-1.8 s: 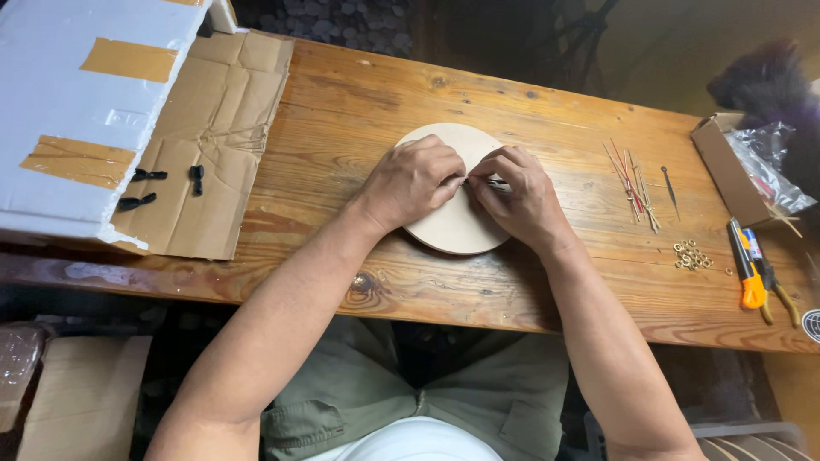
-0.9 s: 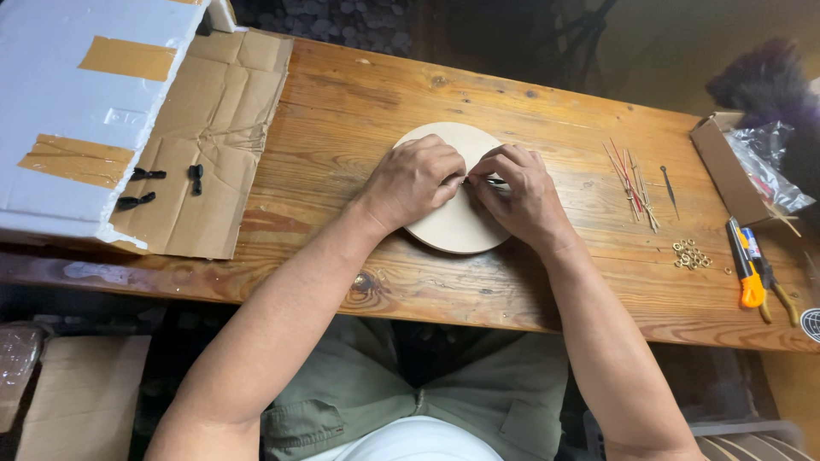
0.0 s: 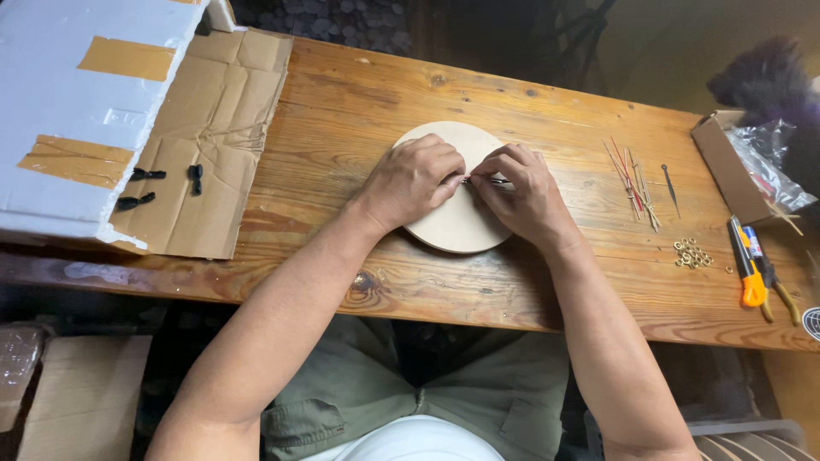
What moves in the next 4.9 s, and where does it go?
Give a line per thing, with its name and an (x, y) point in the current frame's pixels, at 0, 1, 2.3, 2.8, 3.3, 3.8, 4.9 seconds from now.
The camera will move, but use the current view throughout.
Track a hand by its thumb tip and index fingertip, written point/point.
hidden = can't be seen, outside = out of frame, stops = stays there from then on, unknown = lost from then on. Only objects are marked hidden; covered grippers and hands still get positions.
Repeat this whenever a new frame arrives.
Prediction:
left hand: (457, 178)/(453, 178) (429, 149)/(414, 141) (398, 132)/(395, 140) (393, 131)/(391, 139) (403, 147)/(391, 152) (403, 142)/(399, 134) (442, 188)/(439, 191)
right hand: (478, 182)/(478, 175) (534, 163)/(527, 156) (531, 167)/(520, 163) (525, 170)/(517, 162) (527, 183)/(516, 167) (545, 162)/(544, 151) (475, 188)/(464, 184)

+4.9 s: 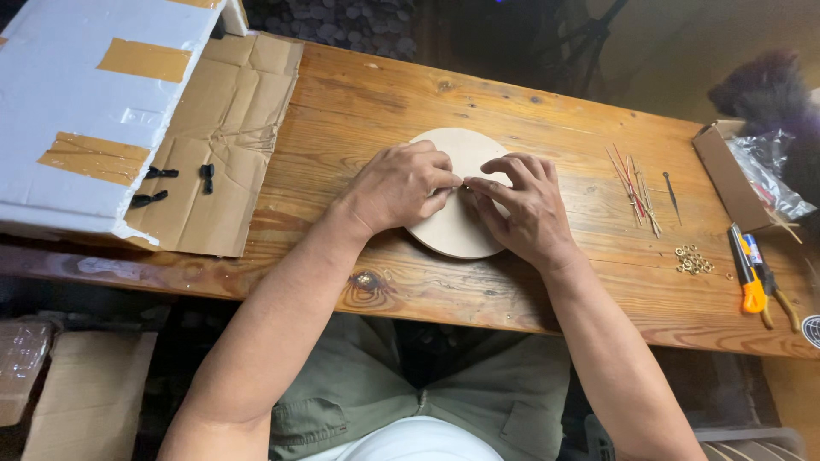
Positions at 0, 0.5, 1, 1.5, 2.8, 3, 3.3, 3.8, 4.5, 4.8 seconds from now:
round wooden clock with red and black hands: (461, 192) (461, 192) (461, 192) (461, 192) (462, 189) (466, 181) (462, 175) stops
left hand: (447, 191)/(444, 194) (447, 190)/(440, 195) (447, 190)/(440, 197) (447, 189)/(438, 195) (409, 146)/(404, 145) (409, 137)/(412, 137) (405, 138)/(407, 143) stops
right hand: (480, 192)/(469, 187) (482, 193)/(468, 186) (480, 195)/(467, 187) (481, 195)/(469, 187) (544, 157)/(526, 165) (546, 158)/(528, 159) (544, 159)/(528, 156) (540, 161)/(524, 155) stops

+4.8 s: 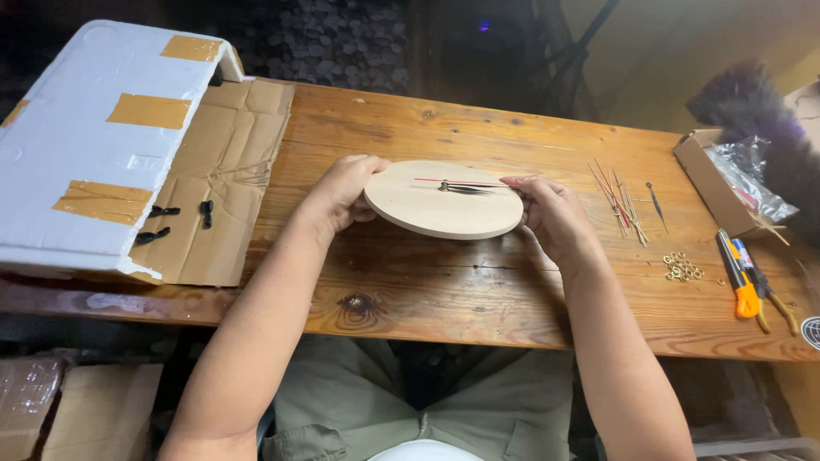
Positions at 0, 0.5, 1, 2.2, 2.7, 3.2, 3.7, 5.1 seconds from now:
round wooden clock with red and black hands: (443, 199) (444, 201) (445, 202) (449, 214) (451, 216) (448, 220) (454, 201) (454, 181)
left hand: (388, 166)/(392, 173) (388, 166)/(392, 173) (390, 166)/(393, 172) (399, 164)/(405, 160) (400, 166)/(408, 165) (396, 172)/(392, 183) (391, 168)/(399, 164) (372, 143)/(395, 128)
right hand: (518, 182)/(505, 180) (518, 183)/(506, 183) (517, 184)/(507, 185) (509, 184)/(509, 192) (509, 185)/(508, 195) (506, 187)/(504, 193) (523, 182)/(507, 162) (508, 188)/(514, 158)

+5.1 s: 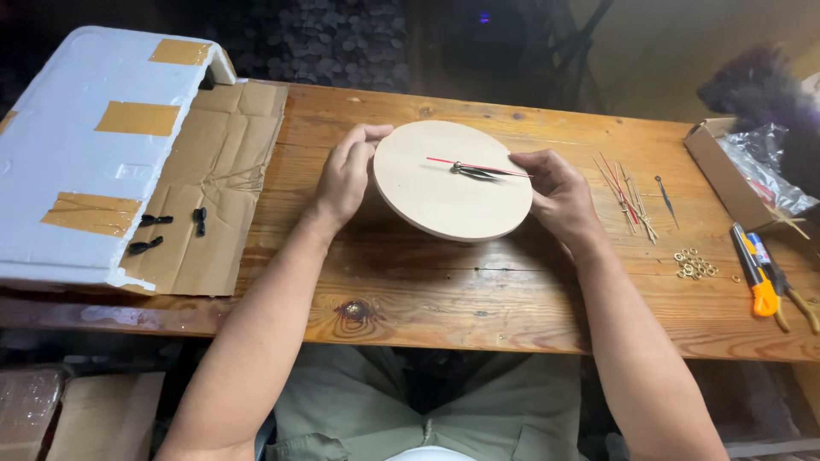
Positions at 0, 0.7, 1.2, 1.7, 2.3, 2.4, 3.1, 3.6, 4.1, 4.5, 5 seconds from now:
round wooden clock with red and black hands: (452, 181) (463, 161) (473, 166) (473, 168) (473, 170) (473, 169) (475, 176) stops
left hand: (366, 144)/(390, 128) (405, 163)/(396, 153) (411, 163)/(407, 165) (419, 165)/(406, 169) (424, 166)/(408, 172) (425, 167)/(408, 172) (423, 171)/(414, 172) stops
right hand: (508, 187)/(514, 155) (519, 174)/(524, 152) (518, 173)/(558, 133) (509, 179)/(529, 161) (508, 181)/(520, 164) (509, 181)/(519, 163) (507, 188)/(515, 168) (503, 200)/(504, 173) stops

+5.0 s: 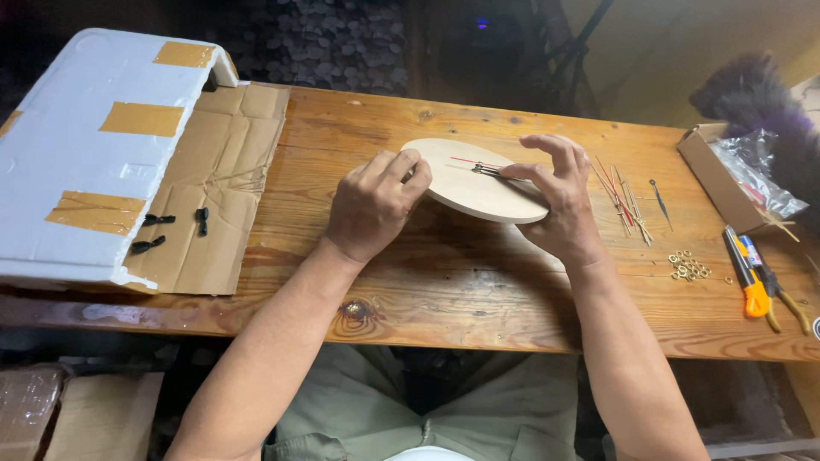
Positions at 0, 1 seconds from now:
right hand: (501, 201)/(503, 175) (520, 179)/(554, 147)

